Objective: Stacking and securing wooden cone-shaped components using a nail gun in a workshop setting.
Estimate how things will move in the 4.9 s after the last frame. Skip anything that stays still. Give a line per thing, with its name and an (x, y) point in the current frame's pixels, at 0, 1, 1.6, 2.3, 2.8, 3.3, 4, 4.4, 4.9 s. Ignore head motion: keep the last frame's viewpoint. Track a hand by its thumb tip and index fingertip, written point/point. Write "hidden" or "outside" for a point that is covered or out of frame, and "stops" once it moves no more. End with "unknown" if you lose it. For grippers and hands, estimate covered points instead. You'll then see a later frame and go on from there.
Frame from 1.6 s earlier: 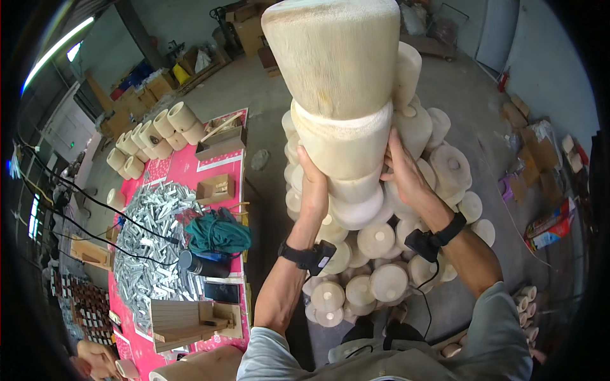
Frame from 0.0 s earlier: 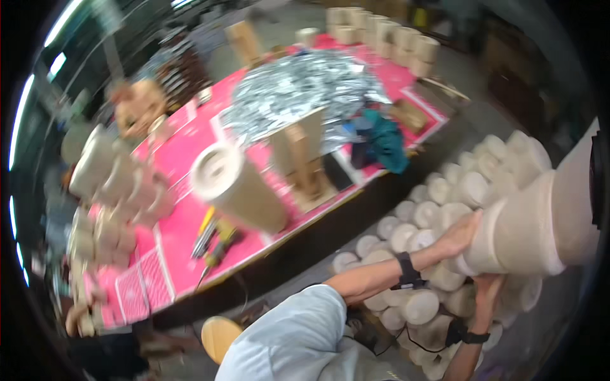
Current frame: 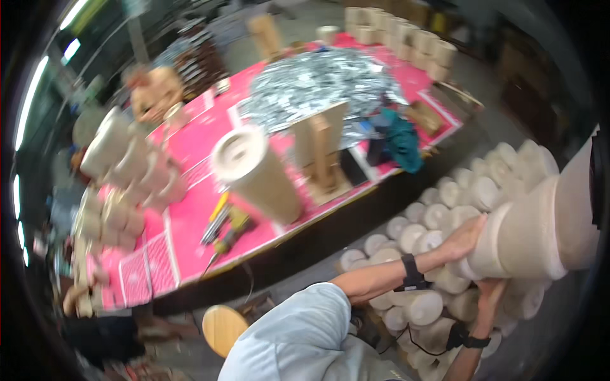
stack of wooden cones: (529, 229) (124, 209) (135, 127) (154, 110) (152, 117) (152, 130) stops
left hand: (480, 213)/(484, 219) (147, 244)/(171, 232) (148, 161)/(161, 155) (166, 152)/(171, 149) (160, 155)/(169, 158) (167, 187)/(175, 185) (308, 307)/(323, 297) (493, 261)/(495, 239) (571, 205)/(562, 177)
right hand: (510, 273)/(498, 261) (198, 217)/(205, 214) (180, 131)/(183, 141) (194, 125)/(193, 130) (192, 137)/(195, 138) (168, 166)/(173, 161) (356, 315)/(357, 299) (564, 308)/(559, 293) (589, 217)/(582, 208)

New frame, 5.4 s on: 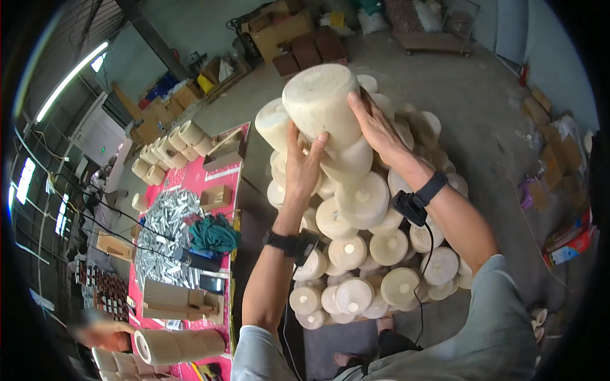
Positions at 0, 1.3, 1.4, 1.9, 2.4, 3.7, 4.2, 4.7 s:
stack of wooden cones: hidden (357, 171) (357, 171) (357, 171) (357, 171) (274, 234) outside outside
pale wooden cone: (322, 103) (347, 143) (347, 143) (347, 143) (347, 143) hidden hidden hidden
pale wooden cone: hidden (404, 184) (407, 183) (450, 82) (312, 73) hidden hidden hidden
left hand: (323, 131)/(300, 112) (407, 224)/(388, 207) (414, 211)/(393, 191) (466, 157)/(419, 98) (315, 101)/(266, 82) (261, 300)/(266, 278) outside outside
right hand: (354, 92)/(354, 87) (432, 164)/(431, 168) (434, 170)/(426, 171) (538, 83)/(485, 68) (361, 32)/(344, 38) (347, 242)/(338, 233) (222, 371)/(223, 362) outside

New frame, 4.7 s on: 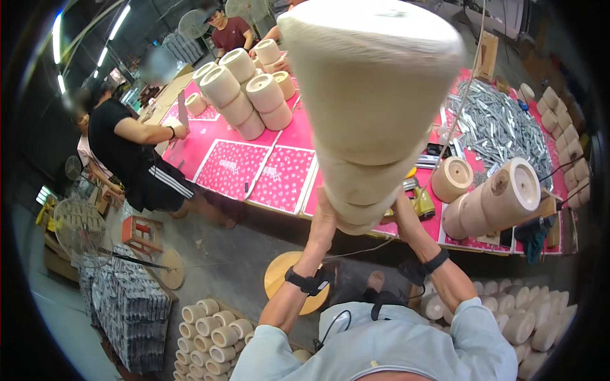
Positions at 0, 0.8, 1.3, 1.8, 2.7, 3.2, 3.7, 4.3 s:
stack of wooden cones: (367, 119) (306, 79) (303, 69) (311, 75) stops
wooden cone with recessed end: (415, 129) (415, 129) (415, 129) (415, 129) (418, 130) (407, 130) (338, 186) (335, 187)
left hand: (320, 192)/(329, 179) (305, 130)/(306, 133) (299, 122)/(298, 124) (304, 149)/(303, 149) (413, 131)/(402, 127) (396, 132)/(397, 136) (321, 186)/(320, 175) (322, 208)/(332, 189)
right hand: (400, 183)/(383, 179) (349, 116)/(340, 122) (345, 118)/(342, 121) (352, 149)/(351, 153) (383, 210)/(388, 207) (399, 225)/(403, 233) (396, 213)/(392, 220) (347, 192)/(360, 185)

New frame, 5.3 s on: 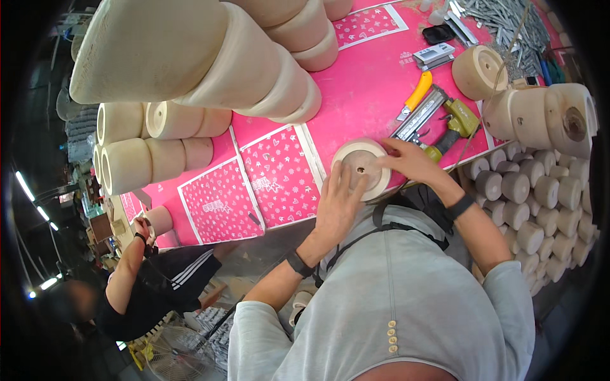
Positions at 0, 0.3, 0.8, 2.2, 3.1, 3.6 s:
wooden cone with recessed end: (362, 170) (362, 168) (353, 170) (333, 168) (353, 171) (364, 156)
yellow-green nail gun: (444, 122) (444, 122) (442, 130) (326, 175) (394, 187) (381, 165)
left hand: (361, 206)/(365, 174) (361, 199)/(373, 175) (353, 198)/(366, 176) (361, 195)/(359, 175) (349, 178)/(331, 153) (369, 161)/(344, 137)
right hand: (386, 157)/(388, 143) (444, 144)/(451, 150) (446, 131)/(447, 129) (372, 178)/(376, 159) (420, 185)/(424, 158) (407, 172)/(412, 144)

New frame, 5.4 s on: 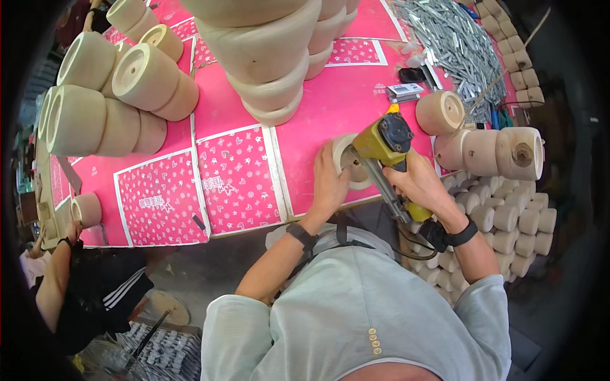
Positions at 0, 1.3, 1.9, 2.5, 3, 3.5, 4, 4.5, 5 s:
wooden cone with recessed end: (351, 161) (359, 160) (356, 161) (355, 163) (352, 159) (236, 174) (121, 198) (120, 193) (111, 195)
yellow-green nail gun: (386, 157) (401, 160) (388, 155) (392, 154) (416, 136) (401, 144) (403, 153) (407, 160) (407, 160)
left hand: (346, 168)/(328, 141) (355, 168)/(336, 138) (352, 170)/(339, 139) (349, 169)/(337, 141) (335, 162)/(328, 144) (221, 194)/(214, 178) (115, 210)/(120, 210) (114, 202)/(120, 203) (165, 240)/(165, 228)
right hand: (390, 172)/(392, 151) (405, 175)/(407, 156) (391, 169)/(395, 147) (394, 170)/(396, 150) (417, 154)/(423, 129) (393, 162)/(406, 142) (403, 176)/(411, 157) (388, 195)/(392, 181) (377, 210)/(379, 201)

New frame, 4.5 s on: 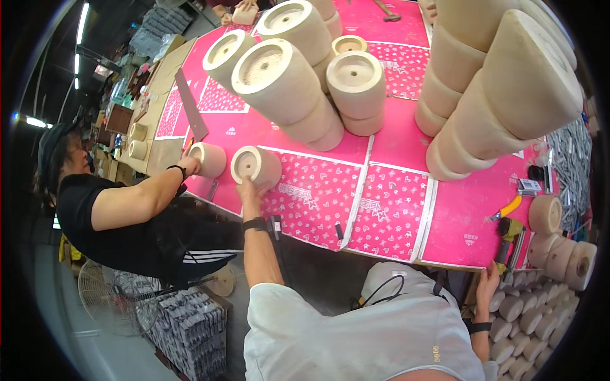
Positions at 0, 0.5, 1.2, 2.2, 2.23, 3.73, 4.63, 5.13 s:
left hand: (246, 173)/(248, 176) (285, 230)/(287, 219) (470, 272)/(471, 264) (462, 288)/(460, 285) (463, 290)/(461, 287) outside (486, 369)/(496, 356) outside
right hand: (486, 270)/(493, 259) (475, 279)/(478, 273) (439, 330)/(435, 329) (402, 367)/(401, 366) (400, 368)/(400, 368) outside (480, 380)/(476, 376) outside

